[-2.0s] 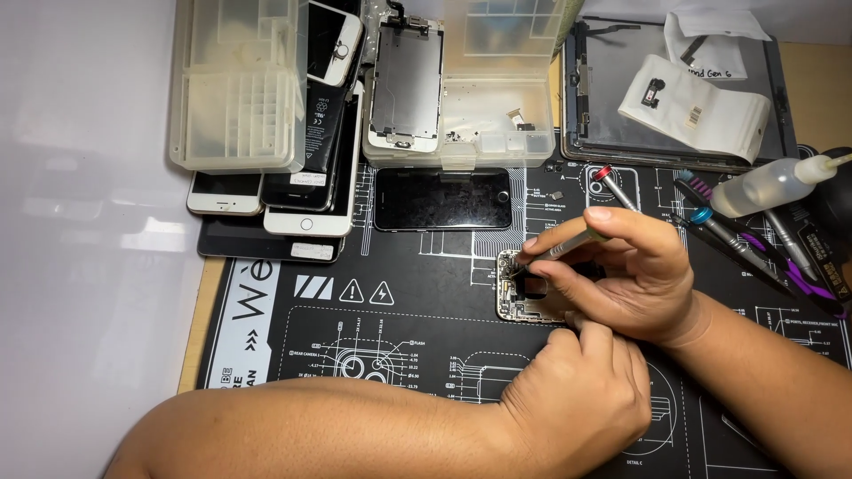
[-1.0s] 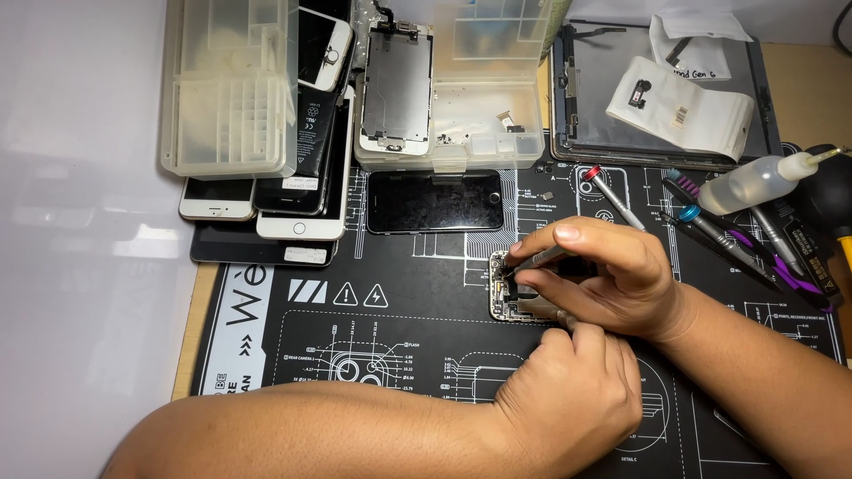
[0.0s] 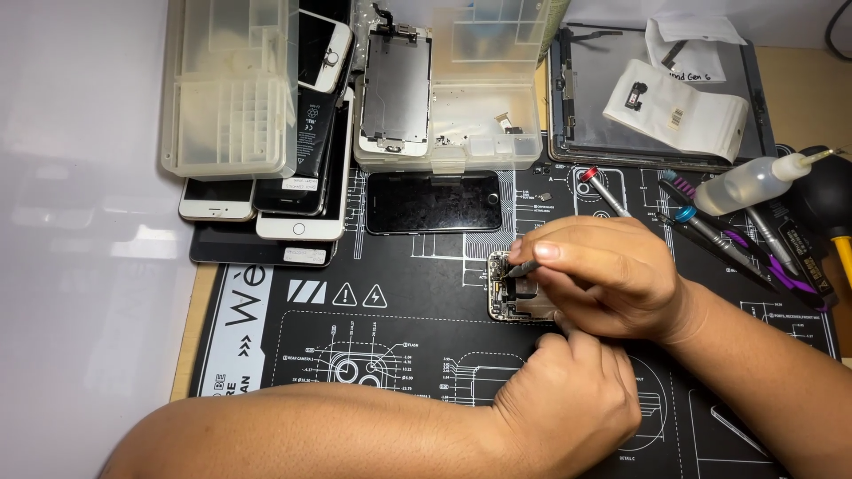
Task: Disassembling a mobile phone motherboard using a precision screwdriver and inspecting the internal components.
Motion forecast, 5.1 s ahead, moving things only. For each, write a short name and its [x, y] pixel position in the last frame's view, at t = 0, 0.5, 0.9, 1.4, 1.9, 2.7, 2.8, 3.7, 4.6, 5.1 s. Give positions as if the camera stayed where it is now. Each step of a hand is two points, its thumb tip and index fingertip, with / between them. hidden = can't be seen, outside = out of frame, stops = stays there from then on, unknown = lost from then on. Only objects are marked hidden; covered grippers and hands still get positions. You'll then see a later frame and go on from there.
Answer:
opened phone chassis with motherboard: [539, 295] [540, 295] [540, 294] [540, 295] [541, 294] [555, 277] [555, 277] [555, 287] [554, 288] [547, 297]
green-capped precision screwdriver: [530, 266] [531, 264] [531, 262] [524, 267] [541, 252] [592, 208] [592, 206] [599, 201] [575, 239] [558, 245]
left hand: [607, 370]/[595, 370] [605, 369]/[594, 376] [607, 369]/[594, 376] [605, 370]/[594, 377] [606, 366]/[590, 370] [612, 350]/[591, 337] [610, 347]/[591, 336] [609, 348]/[594, 337] stops
right hand: [541, 270]/[540, 250] [541, 267]/[544, 248] [543, 264]/[543, 243] [537, 272]/[536, 249] [538, 268]/[562, 225] [581, 222]/[638, 170] [581, 221]/[640, 168] [590, 218]/[650, 162] [572, 249]/[573, 251] [552, 263]/[556, 268]

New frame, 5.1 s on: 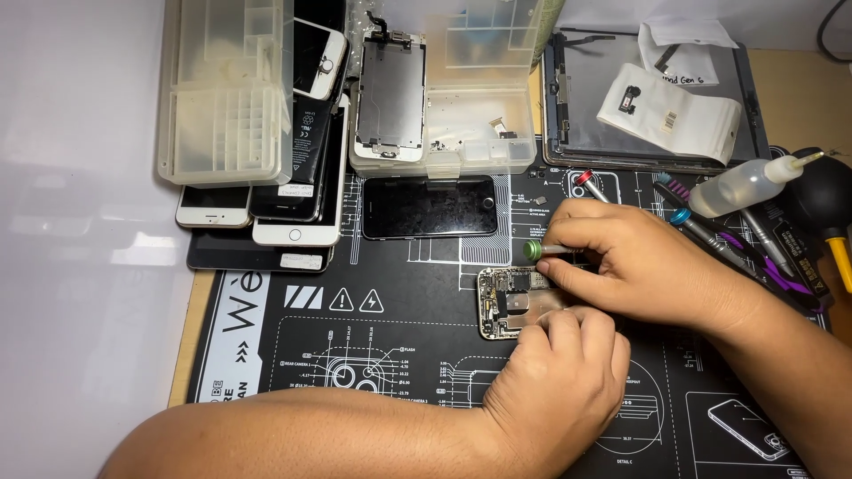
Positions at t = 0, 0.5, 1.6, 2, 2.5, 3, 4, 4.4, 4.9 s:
opened phone chassis with motherboard: [543, 301] [552, 264] [593, 265] [606, 289] [602, 281] [596, 278] [607, 295] [607, 295] [606, 308]
green-capped precision screwdriver: [554, 249] [575, 217] [705, 252] [714, 227] [693, 216] [686, 224] [723, 231] stops
left hand: [601, 348]/[588, 346] [599, 341]/[590, 308] [604, 241]/[585, 171] [622, 263]/[599, 175] [617, 260]/[601, 178] [612, 257]/[591, 176] [623, 264]/[598, 175] [622, 262]/[598, 177] [620, 265]/[603, 183]
right hand: [547, 266]/[552, 271] [559, 231]/[581, 257] [648, 221]/[646, 261] [658, 212]/[641, 230] [646, 214]/[635, 225] [635, 204]/[634, 225] [669, 212]/[637, 237] [668, 212]/[637, 234] [678, 212]/[635, 237]

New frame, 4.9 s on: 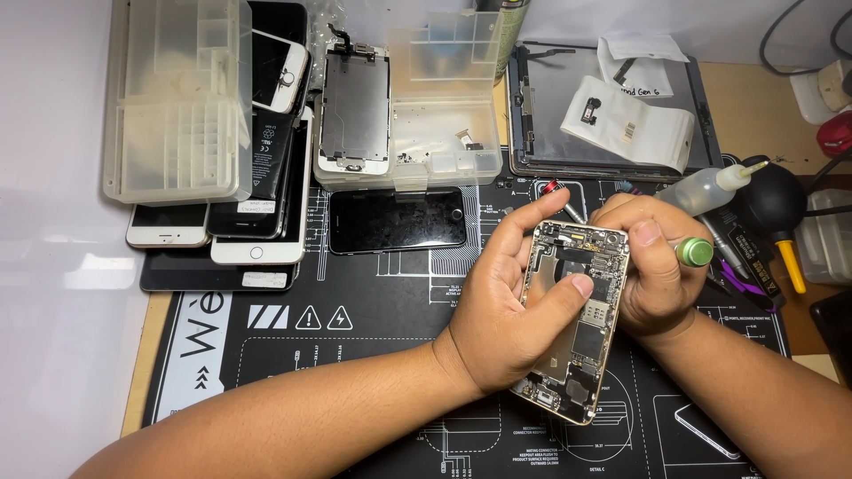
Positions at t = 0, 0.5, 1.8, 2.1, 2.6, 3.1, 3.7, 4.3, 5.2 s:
opened phone chassis with motherboard: [572, 322] [571, 331] [557, 294] [556, 290] [553, 283] [553, 283] [558, 299] [557, 302] [573, 294]
green-capped precision screwdriver: [683, 249] [691, 255] [644, 235] [632, 215] [625, 210] [633, 208] [630, 210] [644, 225] [648, 208]
left hand: [583, 281]/[565, 198] [583, 287]/[580, 209] [575, 274]/[564, 214] [573, 274]/[569, 219] [565, 272]/[575, 222] [564, 273]/[577, 225] [567, 267]/[551, 208] [564, 268]/[547, 211] [537, 263]/[543, 198]
right hand: [637, 227]/[598, 250] [641, 231]/[597, 257] [603, 240]/[582, 236] [599, 246]/[587, 230] [598, 242]/[584, 231] [595, 240]/[585, 233] [620, 236]/[574, 227] [606, 227]/[572, 227] [595, 201]/[572, 208]

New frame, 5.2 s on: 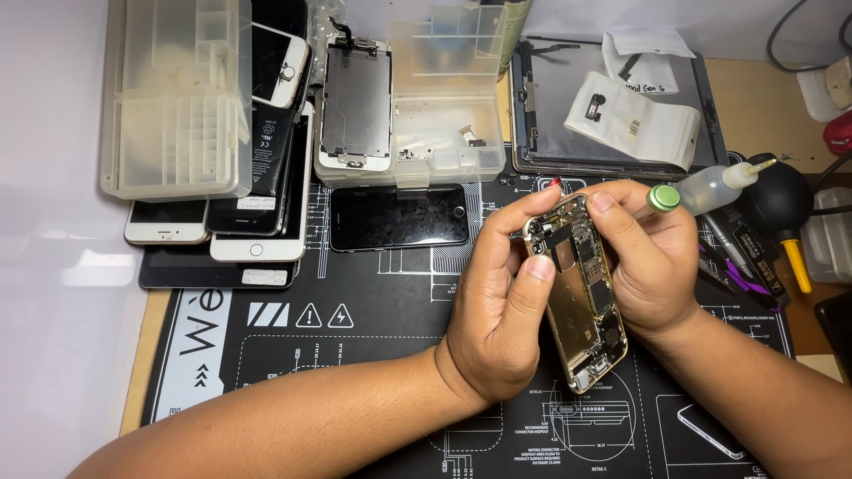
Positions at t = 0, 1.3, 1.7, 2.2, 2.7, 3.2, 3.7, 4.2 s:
opened phone chassis with motherboard: [576, 293] [569, 330] [568, 326] [568, 323] stops
green-capped precision screwdriver: [652, 206] [540, 284] [536, 269] [558, 250] [561, 248] hidden hidden hidden
left hand: [541, 261]/[547, 196] [594, 383]/[586, 393] [593, 380]/[589, 389] [599, 387]/[592, 385] [603, 392]/[593, 391] [609, 388]/[591, 385] [605, 389]/[591, 382] [587, 380]/[569, 363]
right hand: [599, 199]/[576, 206] [535, 284]/[510, 291] [526, 276]/[512, 274] [555, 261]/[573, 261] [568, 262]/[573, 241] [494, 243]/[496, 229] [487, 238]/[496, 233] [528, 268]/[533, 262]

